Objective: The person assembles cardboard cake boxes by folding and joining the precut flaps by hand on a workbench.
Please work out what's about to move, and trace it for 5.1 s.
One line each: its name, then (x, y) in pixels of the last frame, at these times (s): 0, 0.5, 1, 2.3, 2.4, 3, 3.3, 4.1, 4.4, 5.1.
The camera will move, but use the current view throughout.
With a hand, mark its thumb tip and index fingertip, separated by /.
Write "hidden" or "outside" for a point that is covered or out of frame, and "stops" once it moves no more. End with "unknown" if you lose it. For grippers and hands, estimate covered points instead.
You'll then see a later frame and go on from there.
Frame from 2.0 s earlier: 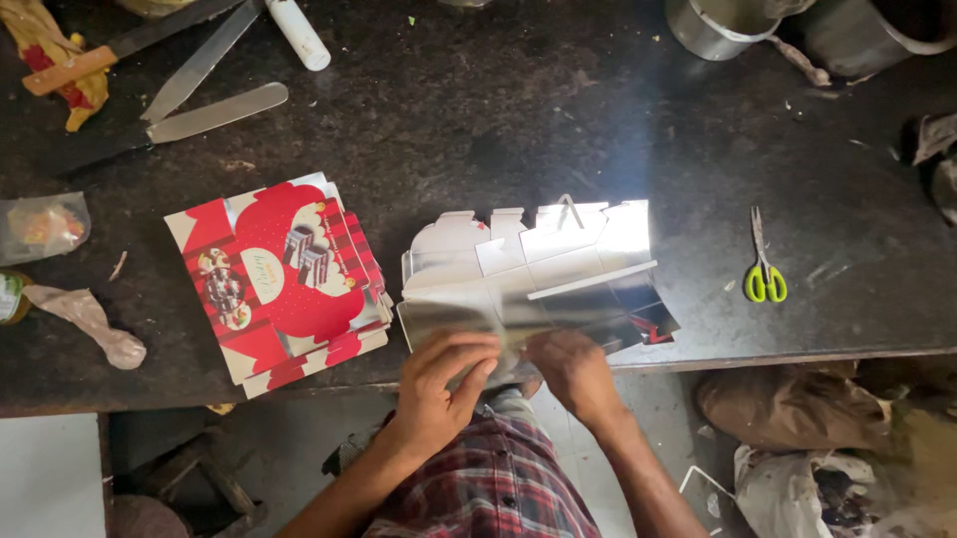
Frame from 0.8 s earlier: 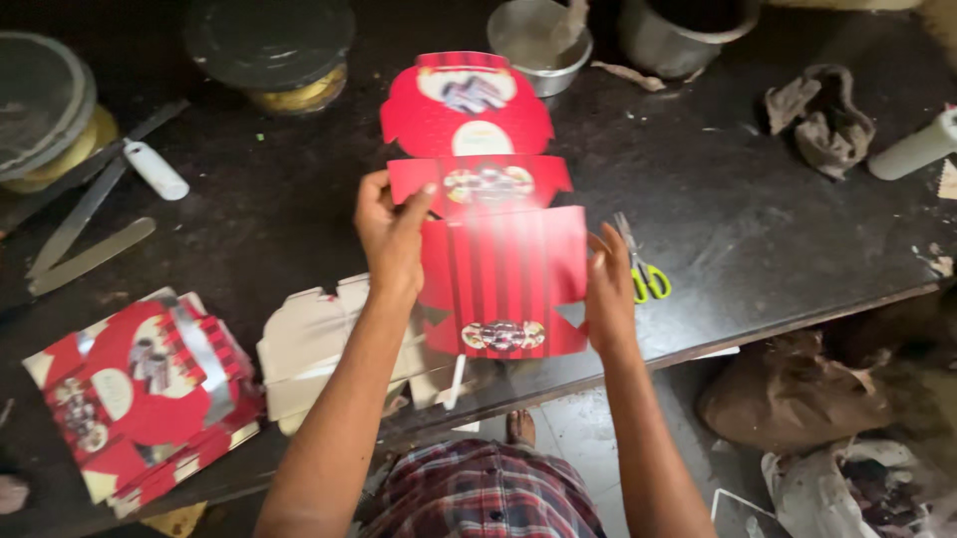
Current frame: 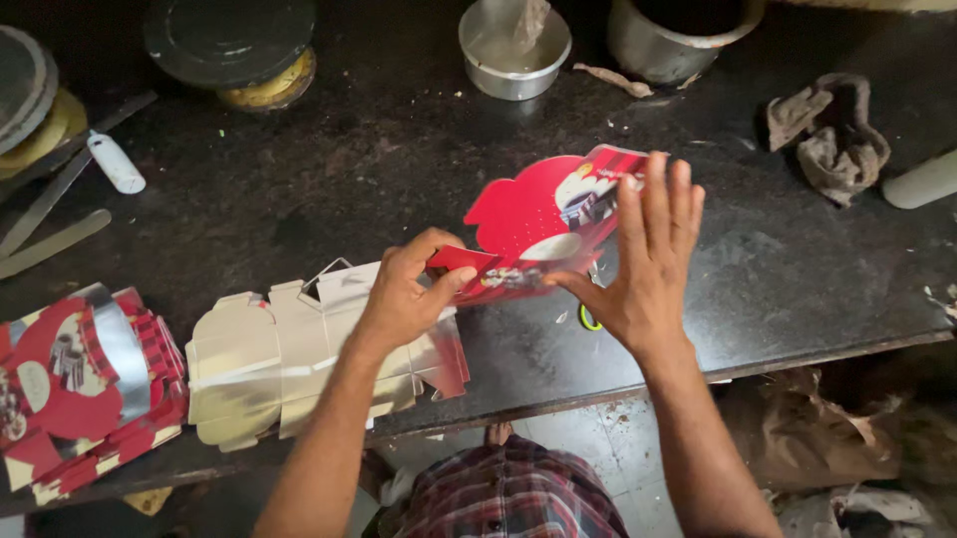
red and silver cake box blank: (546, 232) (526, 276) (553, 267) (543, 255) (560, 247) (613, 263) (595, 263) (530, 308) (524, 301) (498, 279)
left hand: (474, 270)/(466, 254) (514, 280)/(503, 223) (513, 281)/(497, 216) (516, 264)/(473, 195) (513, 268)/(473, 188) (400, 237)/(462, 227) (472, 260)/(461, 250) (420, 246)/(404, 256) (443, 261)/(407, 270) (385, 235)/(330, 208)
right hand: (548, 277)/(633, 175) (559, 277)/(569, 277) (576, 255)/(646, 176) (577, 284)/(561, 255) (601, 265)/(583, 238) (731, 250)/(710, 258) (714, 261)/(700, 269) (600, 313)/(580, 308) (601, 305)/(593, 291) (590, 311)/(593, 293)

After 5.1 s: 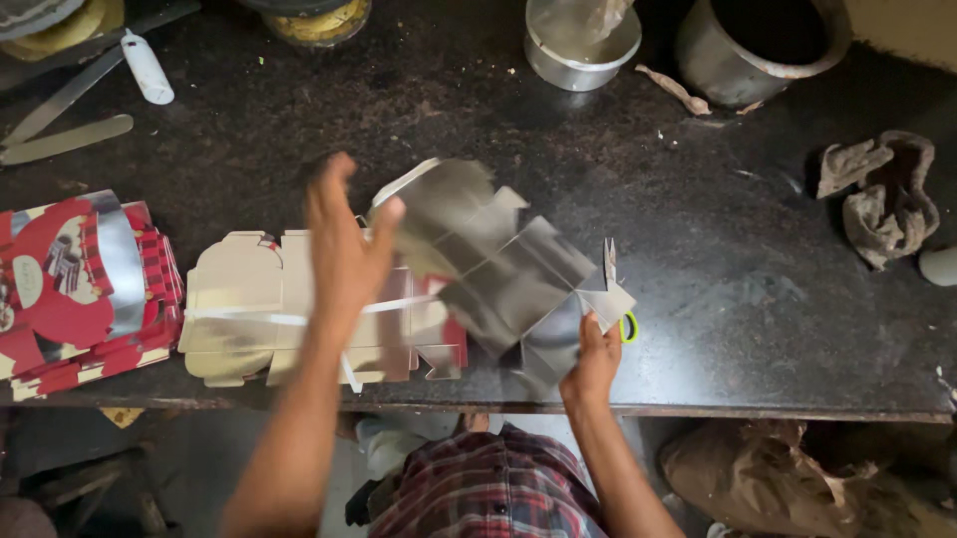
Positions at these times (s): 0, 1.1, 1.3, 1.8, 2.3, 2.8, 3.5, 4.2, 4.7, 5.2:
red and silver cake box blank: (501, 269) (501, 244) (494, 235) (516, 271) (519, 278) (510, 265) (529, 273) (526, 286) (525, 303) (501, 303)
left hand: (396, 204)/(344, 166) (499, 337)/(502, 333) (496, 325)/(494, 330) (472, 320)/(482, 307) (480, 327)/(473, 304) (444, 287)/(485, 287) (507, 336)/(498, 311) (444, 299)/(487, 278) (471, 289)/(499, 282) (464, 273)/(479, 266)
right hand: (589, 317)/(595, 299) (558, 349)/(564, 319) (529, 363)/(542, 318) (542, 355)/(573, 316) (561, 330)/(563, 315) (561, 343)/(560, 304) (531, 329)/(532, 312) (573, 290)/(562, 293) (563, 297)/(555, 299) (553, 323)/(561, 269)

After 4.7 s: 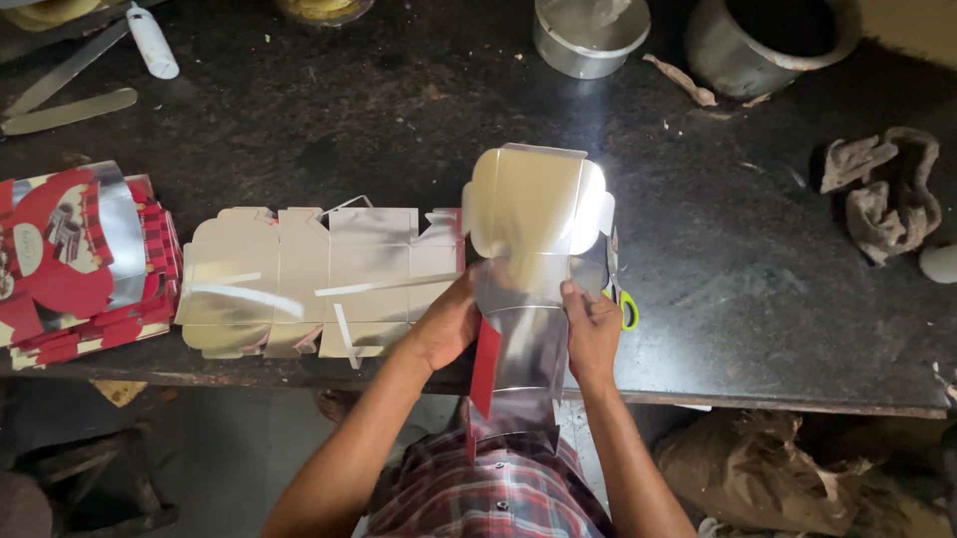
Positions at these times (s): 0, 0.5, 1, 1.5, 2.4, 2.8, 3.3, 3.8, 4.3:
red and silver cake box blank: (528, 291) (505, 290) (514, 289) (525, 289) (501, 298) (510, 287) (522, 281) (512, 268) (525, 288)
left hand: (475, 274)/(504, 269) (470, 258)/(485, 252) (485, 273)/(500, 266) (482, 245)/(516, 243) (480, 236)/(497, 240) (455, 218)/(487, 215) (475, 269)/(465, 286) (449, 253)/(460, 229) (470, 305)/(475, 284)
right hand: (566, 289)/(558, 290) (556, 311)/(567, 258) (606, 294)/(596, 250) (567, 258)/(567, 274) (519, 277)/(554, 224) (537, 280)/(572, 225) (578, 253)/(580, 233) (550, 312)/(547, 305) (563, 300)/(560, 295)

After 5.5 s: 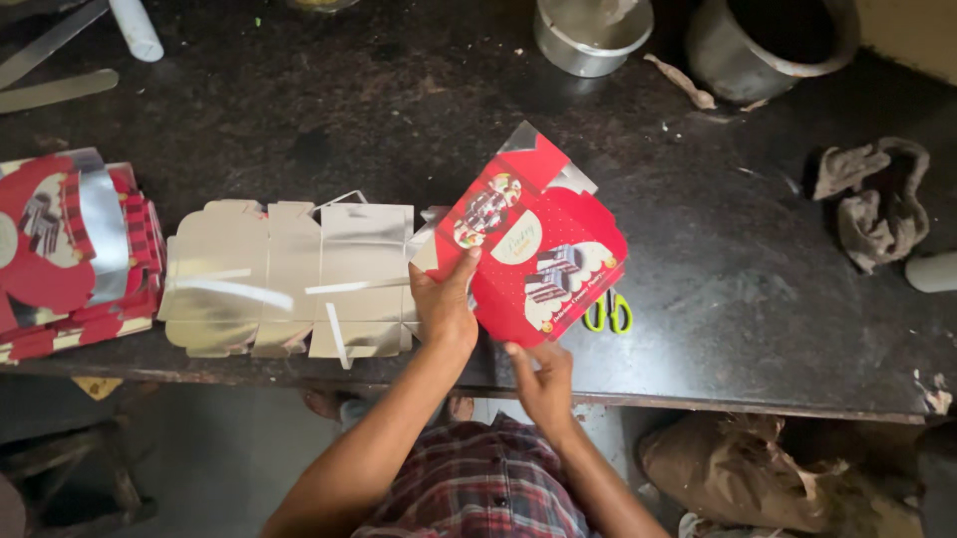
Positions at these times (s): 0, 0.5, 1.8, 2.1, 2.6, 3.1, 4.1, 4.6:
red and silver cake box blank: (523, 242) (504, 253) (357, 258) (337, 264) (100, 216) (132, 231) (113, 228) (106, 232)
left hand: (477, 252)/(443, 236) (455, 261)/(422, 247) (340, 299)/(330, 278) (313, 292)/(306, 272) (46, 222)/(9, 200) (114, 236)/(47, 201) (135, 241)/(76, 196) (127, 245)/(86, 201)
right hand: (502, 348)/(502, 334) (582, 295)/(593, 275) (470, 284)/(468, 261) (414, 269)/(416, 239) (204, 257)/(207, 242) (173, 277)/(208, 246) (155, 334)/(132, 242) (326, 350)/(321, 303)

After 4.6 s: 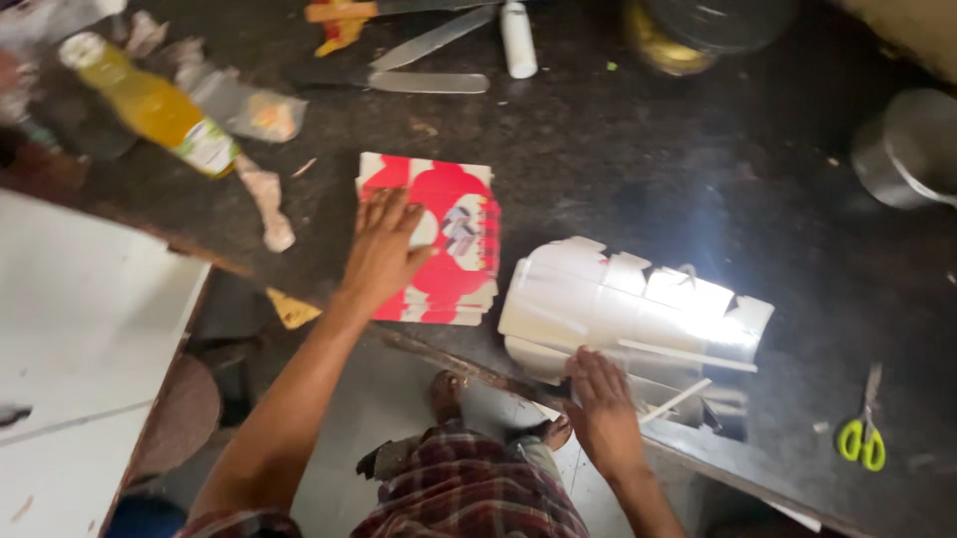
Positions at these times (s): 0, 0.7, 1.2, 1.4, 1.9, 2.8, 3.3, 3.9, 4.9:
red and silver cake box blank: (631, 329) (633, 341) (639, 350) (652, 340) (660, 368) (767, 329) (843, 375) (767, 356) (819, 381)
left hand: (435, 251)/(420, 204) (440, 249)/(433, 210) (441, 248)/(435, 208) (475, 261)/(464, 211) (554, 287)/(606, 304) (598, 286)/(595, 270) (714, 420)/(728, 358) (684, 436)/(694, 397) (701, 378)/(691, 369)
right hand: (565, 403)/(577, 359) (555, 385)/(551, 375) (570, 399)/(577, 394) (662, 389)/(666, 384) (539, 494)/(565, 415) (805, 491)/(759, 441) (855, 481)/(846, 462) (779, 496)/(801, 439) (884, 506)/(836, 429)

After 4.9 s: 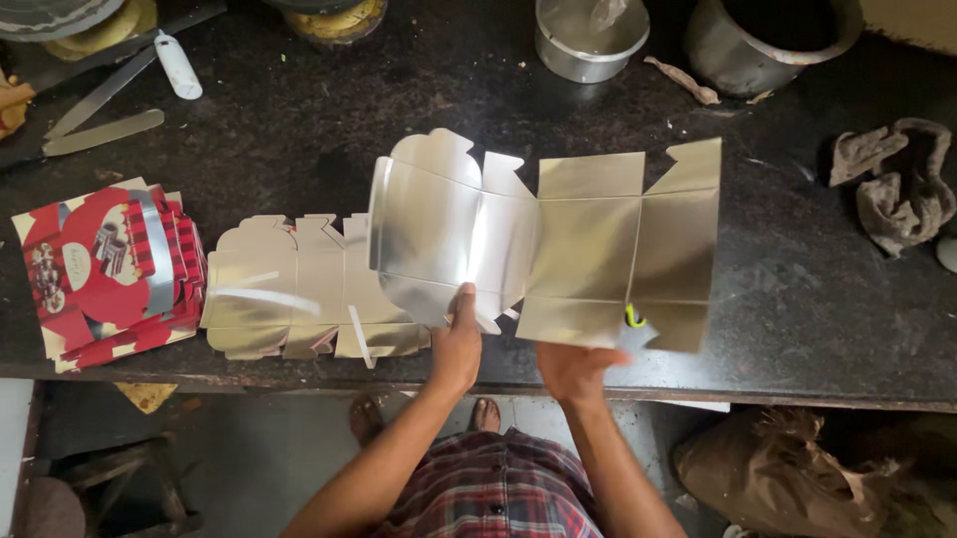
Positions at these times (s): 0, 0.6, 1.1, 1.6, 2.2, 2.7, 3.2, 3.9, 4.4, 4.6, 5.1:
red and silver cake box blank: (538, 247) (482, 256) (571, 251) (601, 257) (511, 285) (562, 284) (574, 287) (578, 272) (571, 267) (565, 265) (549, 236)
left hand: (467, 290)/(476, 287) (467, 308)/(488, 295) (475, 332)/(480, 304) (462, 295)/(475, 287) (439, 307)/(453, 295) (442, 308)/(449, 289) (418, 285)/(444, 287) (442, 291)/(454, 306) (450, 307)/(462, 320) (429, 295)/(454, 297) (467, 361)/(408, 312)
right hand: (616, 335)/(575, 285) (559, 299)/(561, 266) (559, 294)/(573, 278) (572, 311)/(576, 290) (578, 298)/(576, 276) (561, 326)/(564, 320) (558, 338)/(557, 337) (575, 316)/(584, 308) (574, 310)/(581, 302) (568, 305)/(578, 291) (560, 280)/(558, 275)

